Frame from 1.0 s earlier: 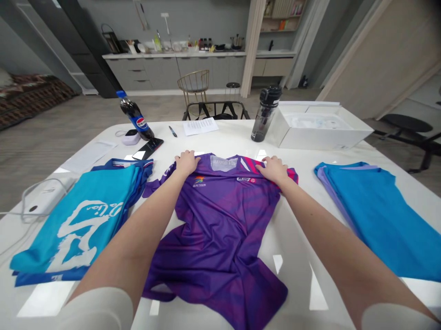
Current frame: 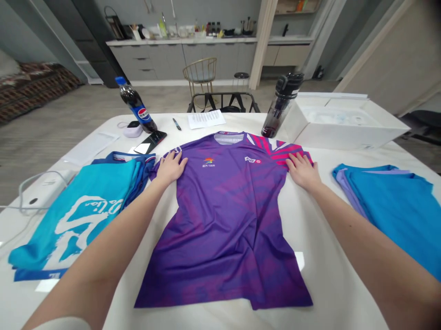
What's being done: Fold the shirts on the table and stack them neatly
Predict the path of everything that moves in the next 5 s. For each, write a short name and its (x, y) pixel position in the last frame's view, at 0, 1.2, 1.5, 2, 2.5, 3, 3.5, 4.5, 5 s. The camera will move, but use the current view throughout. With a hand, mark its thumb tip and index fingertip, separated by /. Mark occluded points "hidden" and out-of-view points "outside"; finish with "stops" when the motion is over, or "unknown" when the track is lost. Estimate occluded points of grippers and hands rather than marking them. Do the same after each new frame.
purple jersey with pink striped sleeve: (227, 209) (226, 207) (226, 204) (235, 207) (237, 227) (240, 235) (239, 233) (245, 216) (246, 211)
left hand: (186, 159)/(181, 151) (214, 149)/(211, 141) (225, 187)/(223, 172) (207, 221)/(204, 200) (245, 312)/(241, 268) (228, 326)/(227, 278) (232, 310)/(231, 267) (260, 140)/(262, 137) (252, 137)/(252, 137)
right hand: (288, 160)/(290, 153) (247, 153)/(251, 146) (244, 169)/(245, 159) (280, 212)/(280, 194) (266, 288)/(267, 250) outside/(273, 288) (277, 309)/(272, 271) (308, 153)/(304, 147) (319, 148)/(321, 153)

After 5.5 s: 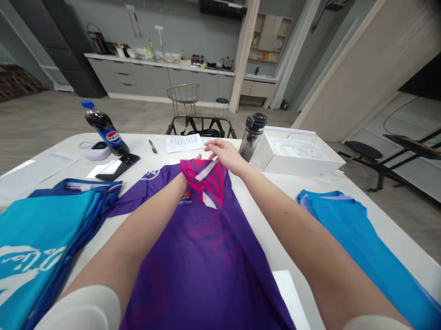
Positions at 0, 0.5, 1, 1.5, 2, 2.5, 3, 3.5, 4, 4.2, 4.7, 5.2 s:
purple jersey with pink striped sleeve: (203, 243) (197, 238) (195, 239) (197, 245) (199, 261) (192, 272) (175, 329) (180, 326) (179, 324) (185, 300) (192, 274) (192, 241)
left hand: (205, 155)/(207, 165) (196, 187)/(191, 186) (180, 168)/(182, 166) (205, 188)/(200, 177) (204, 188)/(200, 176) (225, 259)/(235, 256) outside outside outside outside (144, 202)/(149, 194) (130, 183)/(130, 187)
right hand: (212, 149)/(209, 149) (221, 168)/(218, 163) (234, 161)/(234, 160) (211, 182)/(215, 173) (215, 228)/(219, 212) (250, 311)/(258, 290) outside outside outside outside/(233, 327) (185, 211)/(184, 211) (175, 168)/(177, 166)

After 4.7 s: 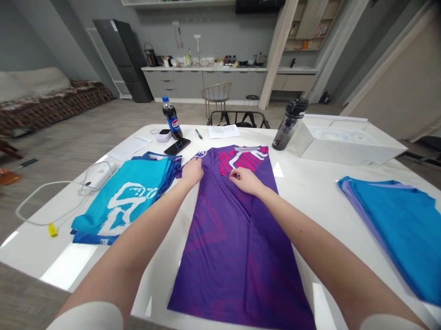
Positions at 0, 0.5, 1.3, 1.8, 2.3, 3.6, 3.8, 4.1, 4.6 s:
purple jersey with pink striped sleeve: (236, 225) (234, 204) (238, 207) (241, 208) (242, 211) (250, 233) (254, 228) (257, 225) (259, 225)
left hand: (200, 168)/(202, 164) (191, 154)/(190, 158) (233, 152)/(232, 152) (241, 142)/(239, 137) (241, 170)/(239, 160) (208, 292)/(218, 287) (258, 321)/(263, 315) (235, 282)/(249, 275) outside/(255, 314)
right hand: (231, 177)/(229, 178) (218, 149)/(219, 148) (244, 144)/(243, 151) (267, 142)/(266, 145) (256, 171)/(257, 164) (235, 200)/(229, 197) (252, 210)/(246, 207) (250, 229)/(246, 216) (252, 257)/(246, 228)

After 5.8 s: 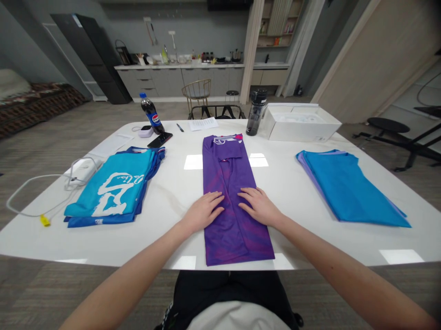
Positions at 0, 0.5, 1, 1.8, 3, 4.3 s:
purple jersey with pink striped sleeve: (232, 191) (232, 192) (232, 188) (226, 151) (228, 158) (229, 180)
left hand: (223, 209)/(226, 199) (199, 230)/(219, 232) (215, 225)/(221, 228) unknown
right hand: (240, 204)/(236, 194) (269, 226)/(260, 231) (264, 232)/(260, 234) (237, 132)/(240, 130) (237, 141)/(240, 142) (258, 201)/(252, 197)

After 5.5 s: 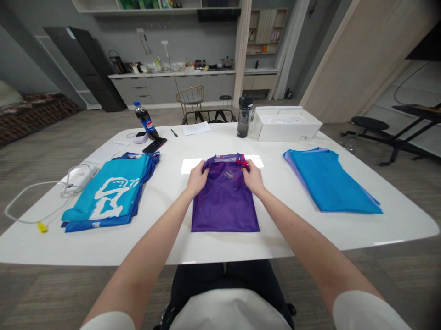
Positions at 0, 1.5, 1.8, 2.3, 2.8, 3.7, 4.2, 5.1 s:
purple jersey with pink striped sleeve: (225, 194) (321, 182) (328, 180) stops
turquoise T-shirt with large white print: (110, 188) (110, 188) (110, 188) (110, 188) (112, 189) (179, 194) (202, 194) (228, 176)
left hand: (208, 168)/(211, 166) (289, 161)/(283, 153) (279, 170)/(280, 164) (228, 176)/(231, 171) (120, 177)/(117, 173) (206, 220)/(207, 218) (204, 172)/(198, 166) (238, 164)/(233, 164)
right hand: (245, 167)/(241, 163) (333, 158)/(341, 151) (310, 162)/(309, 157) (242, 172)/(241, 174) (175, 188)/(176, 191) (201, 175)/(202, 176) (215, 202)/(213, 202) (236, 188)/(237, 191)

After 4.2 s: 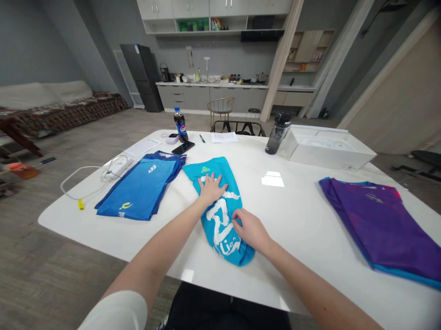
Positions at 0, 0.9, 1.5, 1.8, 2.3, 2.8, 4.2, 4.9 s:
turquoise T-shirt with large white print: (222, 207) (258, 193) (242, 208) (232, 212) (226, 214) (223, 211) (248, 202) (248, 201)
left hand: (227, 184)/(221, 175) (266, 183)/(260, 181) (257, 198)/(256, 194) (223, 166)/(227, 169) (224, 184)/(228, 181) (221, 165)/(221, 158) (176, 157)/(169, 150) (215, 168)/(216, 163)
right hand: (235, 220)/(233, 219) (261, 210)/(262, 214) (225, 236)/(224, 228) (258, 204)/(257, 203) (240, 192)/(241, 188) (236, 184)/(237, 180) (314, 182)/(315, 182) (283, 177)/(280, 175)

